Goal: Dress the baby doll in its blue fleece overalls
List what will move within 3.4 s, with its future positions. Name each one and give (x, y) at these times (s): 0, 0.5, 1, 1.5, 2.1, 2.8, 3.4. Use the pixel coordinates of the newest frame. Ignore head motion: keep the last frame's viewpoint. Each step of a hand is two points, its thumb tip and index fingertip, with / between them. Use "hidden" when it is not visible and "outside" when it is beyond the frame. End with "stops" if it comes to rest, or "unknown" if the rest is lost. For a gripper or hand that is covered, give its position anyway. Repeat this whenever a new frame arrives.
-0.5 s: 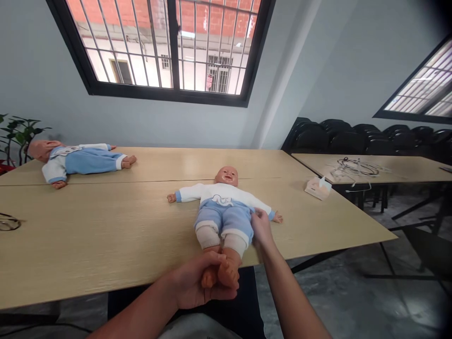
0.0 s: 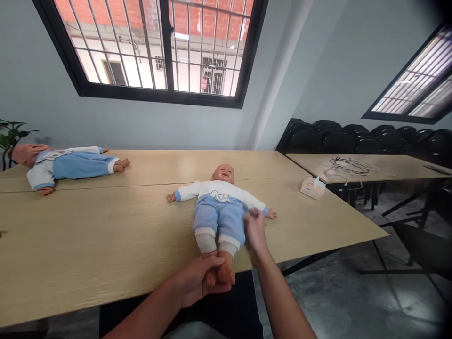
baby doll in white top: (221, 207) (219, 200) (219, 198) (221, 198) (218, 199) stops
blue fleece overalls: (220, 218) (218, 207) (218, 207) (221, 207) (218, 209) (219, 212) (217, 213)
right hand: (245, 213)/(247, 205) (228, 223)/(239, 205) (231, 228)/(236, 212) (206, 212)/(210, 216) (214, 191)/(213, 191) (215, 194)/(210, 187) (214, 197)/(214, 198)

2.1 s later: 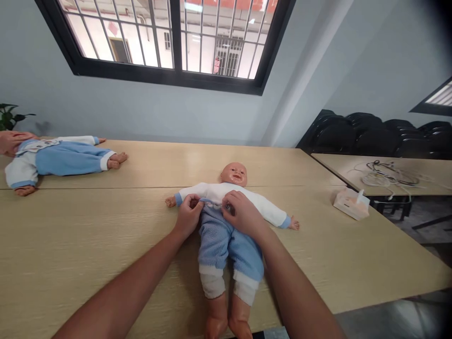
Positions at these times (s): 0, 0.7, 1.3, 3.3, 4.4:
baby doll in white top: (230, 218) (230, 221) (228, 222) (232, 228) (236, 231)
blue fleece overalls: (229, 234) (232, 240) (229, 241) (238, 246) (242, 251)
left hand: (203, 201)/(200, 199) (205, 203)/(204, 208) (198, 202)/(199, 200) (200, 210)/(201, 202) (208, 223)/(205, 219)
right hand: (225, 209)/(224, 209) (227, 215)/(221, 203) (225, 219)/(225, 219) (212, 191)/(210, 174) (218, 185)/(215, 167)

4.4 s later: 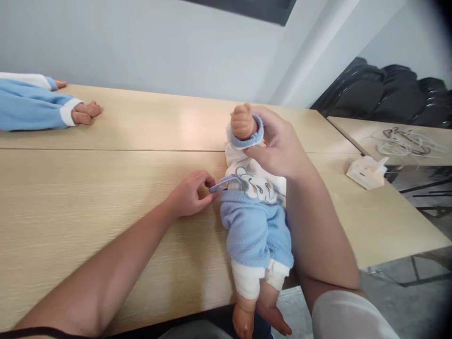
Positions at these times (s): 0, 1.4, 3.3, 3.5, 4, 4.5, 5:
baby doll in white top: (254, 205) (248, 206) (236, 198) (234, 200) (233, 204) (241, 206) (242, 207)
blue fleece overalls: (256, 224) (244, 226) (233, 212) (231, 216) (230, 224) (235, 224) (235, 226)
left hand: (214, 193)/(211, 189) (201, 173)/(193, 173) (177, 173)/(181, 178) (176, 173)/(180, 178) (177, 172)/(171, 181) (207, 168)/(206, 162) (257, 183)/(264, 179)
right hand: (236, 143)/(233, 115) (210, 175)/(207, 182) (231, 149)/(238, 151) (234, 154)/(240, 163) (269, 204)/(267, 203) (284, 194)/(276, 193) (277, 207)/(275, 196)

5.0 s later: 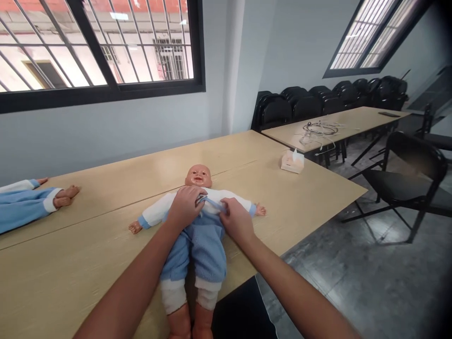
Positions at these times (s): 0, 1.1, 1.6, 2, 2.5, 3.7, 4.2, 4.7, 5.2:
baby doll in white top: (198, 222) (196, 228) (194, 227) (195, 228) (196, 234) (194, 229) (197, 228) (201, 226) (202, 230)
blue fleece overalls: (196, 239) (197, 242) (193, 244) (194, 244) (194, 249) (190, 242) (196, 240) (199, 240) (200, 243)
left hand: (202, 200)/(206, 196) (193, 197)/(194, 198) (200, 200)/(204, 198) (210, 210)/(207, 200) (209, 218)/(210, 206) (191, 198)/(191, 191) (202, 202)/(200, 193) (210, 202)/(208, 193) (212, 205)/(210, 197)
right hand: (224, 213)/(220, 205) (208, 201)/(200, 192) (211, 199)/(206, 201) (216, 201)/(211, 202) (224, 199)/(227, 207) (215, 198)/(218, 200) (212, 203)/(214, 202) (225, 229)/(225, 230) (230, 219)/(228, 229)

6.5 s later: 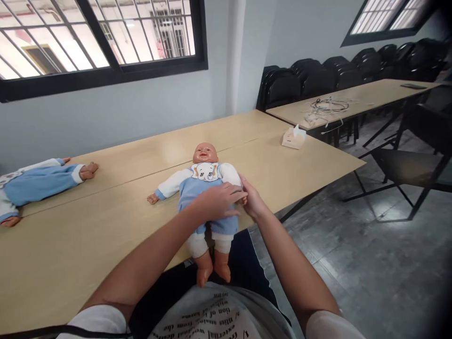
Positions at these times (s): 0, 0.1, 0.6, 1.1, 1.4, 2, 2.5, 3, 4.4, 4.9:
baby doll in white top: (208, 188) (207, 188) (202, 191) (201, 192) (198, 195) (199, 195) (200, 193) (200, 188) (202, 180) (202, 180)
left hand: (240, 211)/(247, 197) (238, 215)/(245, 201) (182, 244)/(181, 237) (182, 235)/(185, 235) (182, 252)/(186, 253) (180, 239)/(186, 236) (180, 252)/(182, 255) (170, 245)/(171, 250) (218, 248)/(215, 240) (212, 247)/(205, 239)
right hand: (241, 176)/(234, 172) (240, 180)/(239, 174) (208, 288)/(193, 290) (201, 274)/(184, 267) (198, 270)/(184, 258) (184, 272)/(182, 258) (183, 267)/(181, 259) (183, 251)/(182, 251) (228, 227)/(227, 229) (226, 226)/(226, 235)

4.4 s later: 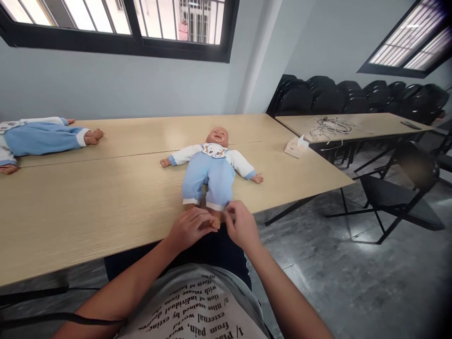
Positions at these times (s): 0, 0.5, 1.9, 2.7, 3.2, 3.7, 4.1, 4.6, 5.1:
baby doll in white top: (211, 165) (211, 165) (237, 138) (262, 121) (262, 118) (262, 118) (262, 118) hidden hidden
blue fleece overalls: (209, 175) (209, 175) (234, 142) (259, 123) (258, 120) (258, 120) (258, 120) hidden hidden
right hand: (227, 212)/(225, 213) (224, 211)/(223, 219) (208, 144)/(210, 143) (241, 119)/(240, 122) unknown

